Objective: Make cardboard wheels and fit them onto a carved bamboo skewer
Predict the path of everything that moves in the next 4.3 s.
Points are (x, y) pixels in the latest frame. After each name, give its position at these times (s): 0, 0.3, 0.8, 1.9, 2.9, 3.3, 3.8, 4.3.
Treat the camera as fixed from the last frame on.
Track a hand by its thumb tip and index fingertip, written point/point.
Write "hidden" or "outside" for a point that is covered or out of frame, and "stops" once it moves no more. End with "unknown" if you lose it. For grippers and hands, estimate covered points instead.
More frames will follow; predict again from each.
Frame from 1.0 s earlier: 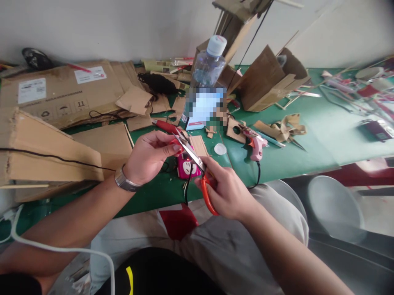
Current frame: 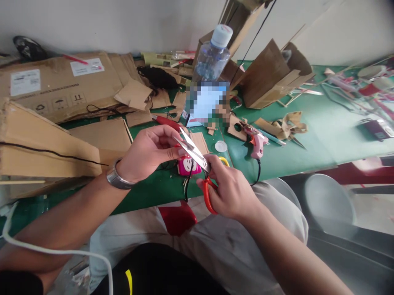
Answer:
scissors with orange and yellow handles: (205, 166) (204, 166) (205, 167) (204, 165) (212, 165) (212, 168) (211, 158) (219, 153)
red bottle cap: (183, 149) (180, 148) hidden hidden (194, 165) (194, 166) (199, 154) (150, 120)
left hand: (190, 153)/(179, 143) (191, 152)/(178, 141) (189, 154)/(178, 130) (180, 154)/(179, 124) (198, 166)/(189, 159) (198, 166)/(188, 162) (203, 162)/(196, 150) (155, 124)/(155, 117)
right hand: (199, 178)/(199, 165) (200, 178)/(200, 168) (200, 179)/(203, 173) (201, 175)/(201, 167) (189, 184)/(191, 159) (186, 181)/(194, 167) (200, 166)/(202, 155) (198, 156)/(205, 146)

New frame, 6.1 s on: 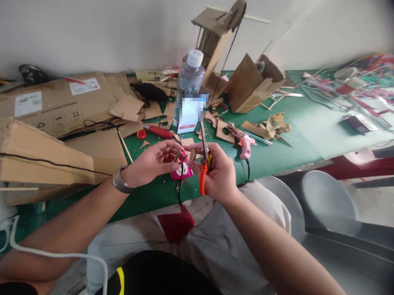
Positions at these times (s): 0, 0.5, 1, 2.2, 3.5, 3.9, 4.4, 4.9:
scissors with orange and yellow handles: (204, 157) (215, 154) (208, 160) (189, 163) (204, 157) (203, 156) (204, 158) (196, 159)
round cardboard disc: (181, 156) (182, 163) (182, 165) (176, 158) (166, 146) (164, 146) (165, 145) (177, 152)
round cardboard disc: hidden hidden hidden (163, 156) (161, 151) (154, 147) (161, 151) (163, 152)
left hand: (181, 166)/(182, 151) (180, 170)/(186, 157) (180, 172)/(183, 157) (184, 160)/(183, 155) (163, 144)/(164, 139) (170, 147)/(167, 141) (161, 143)/(166, 138) (166, 145)/(182, 140)
right hand: (183, 164)/(190, 151) (192, 159)/(193, 151) (190, 168)/(189, 164) (180, 168)/(179, 160) (211, 164)/(206, 154) (206, 166)/(205, 152) (209, 164)/(205, 151) (198, 151)/(196, 141)

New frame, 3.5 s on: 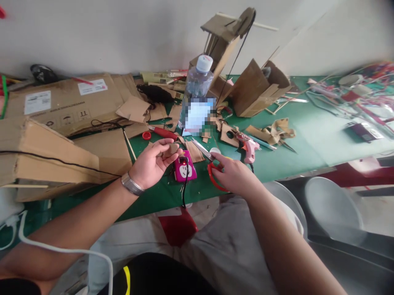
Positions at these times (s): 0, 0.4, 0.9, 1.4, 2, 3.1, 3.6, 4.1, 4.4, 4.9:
round cardboard disc: (174, 148) (172, 149) (174, 147) (187, 155) (186, 159) (186, 160) (183, 159) (183, 165) (185, 159) (186, 161)
round cardboard disc: (167, 153) (160, 149) (167, 153) (170, 155) (173, 158) (173, 159) (172, 159) (173, 166) (196, 153) (200, 153)
left hand: (169, 146)/(170, 141) (176, 150)/(173, 143) (167, 145)/(172, 140) (173, 147)/(189, 143) (183, 165)/(192, 146) (179, 168)/(193, 146) (156, 135)/(191, 144) (157, 137)/(191, 143) (181, 162)/(192, 145) (186, 167)/(195, 149)
right hand: (215, 167)/(210, 157) (210, 169)/(210, 155) (213, 167)/(209, 154) (204, 154)/(202, 144) (190, 164)/(185, 152) (190, 165)/(184, 152) (176, 169)/(177, 149) (172, 171)/(172, 158) (195, 160)/(194, 147) (200, 160)/(197, 146)

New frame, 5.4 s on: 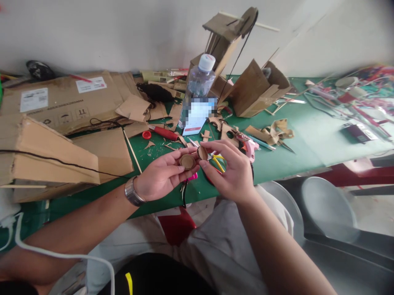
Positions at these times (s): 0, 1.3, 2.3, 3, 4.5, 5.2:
round cardboard disc: (188, 161) (192, 168) (193, 166) (194, 168) (191, 172) (192, 173)
round cardboard disc: (203, 153) (197, 168) (196, 166) (197, 168) (194, 173) (194, 175)
left hand: (188, 168)/(196, 149) (191, 171)/(200, 154) (198, 171)/(186, 171) (194, 171)/(186, 175) (191, 176)/(192, 168) (191, 176)/(195, 169)
right hand: (202, 160)/(200, 146) (195, 173)/(192, 161) (191, 175)/(187, 157) (189, 179)/(189, 158) (195, 174)/(194, 169) (196, 177)/(194, 173)

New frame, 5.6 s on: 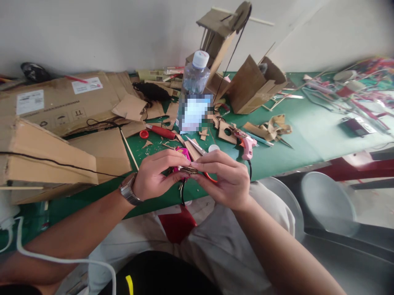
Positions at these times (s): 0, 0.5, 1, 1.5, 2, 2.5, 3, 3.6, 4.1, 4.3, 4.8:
round cardboard disc: (188, 170) (187, 166) (186, 164) (186, 165) (184, 165) (186, 166) (183, 166) (185, 159) (188, 152) (184, 157) (174, 153)
round cardboard disc: (190, 171) (188, 168) (187, 166) (186, 167) (185, 167) (187, 169) (184, 168) (175, 154) hidden hidden hidden
left hand: (188, 175)/(192, 166) (185, 171)/(189, 162) (186, 169)/(189, 161) (186, 171)/(192, 163) (191, 179)/(184, 164) (189, 177)/(189, 166) (189, 177)/(184, 164) (177, 149)/(180, 148) (167, 142)/(167, 140) (185, 165)/(184, 158) (175, 149)/(177, 148)
right hand: (192, 174)/(190, 169) (194, 170)/(195, 170) (193, 167)/(193, 166) (195, 167)/(193, 169) (192, 168)/(192, 166) (194, 169)/(194, 170) (194, 168)/(193, 168) (190, 157)/(189, 152) (193, 155)/(195, 154) (185, 161)/(190, 161) (215, 163)/(216, 149)

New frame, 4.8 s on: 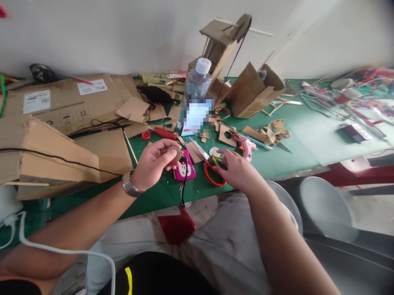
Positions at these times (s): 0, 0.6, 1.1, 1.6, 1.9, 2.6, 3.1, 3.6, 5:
scissors with orange and yellow handles: (210, 161) (213, 162) (196, 170) (194, 171) (194, 172) (193, 172) (192, 172) (196, 168) (208, 168)
round cardboard disc: (176, 154) (170, 147) (173, 149) (172, 148) (172, 149) (172, 148) (172, 148) (172, 147) (178, 148)
left hand: (177, 150)/(179, 149) (174, 146)/(174, 147) (177, 149)/(168, 143) (176, 147)/(168, 144) (177, 147)/(168, 142) (175, 147)/(167, 144) (175, 148)/(166, 144) (173, 147)/(167, 142) (181, 157)/(177, 140)
right hand: (215, 165)/(216, 152) (215, 169)/(212, 149) (205, 184)/(190, 171) (197, 181)/(188, 170) (196, 181)/(188, 171) (195, 182)/(187, 170) (194, 182)/(185, 169) (195, 178)/(189, 167) (196, 173)/(196, 160)

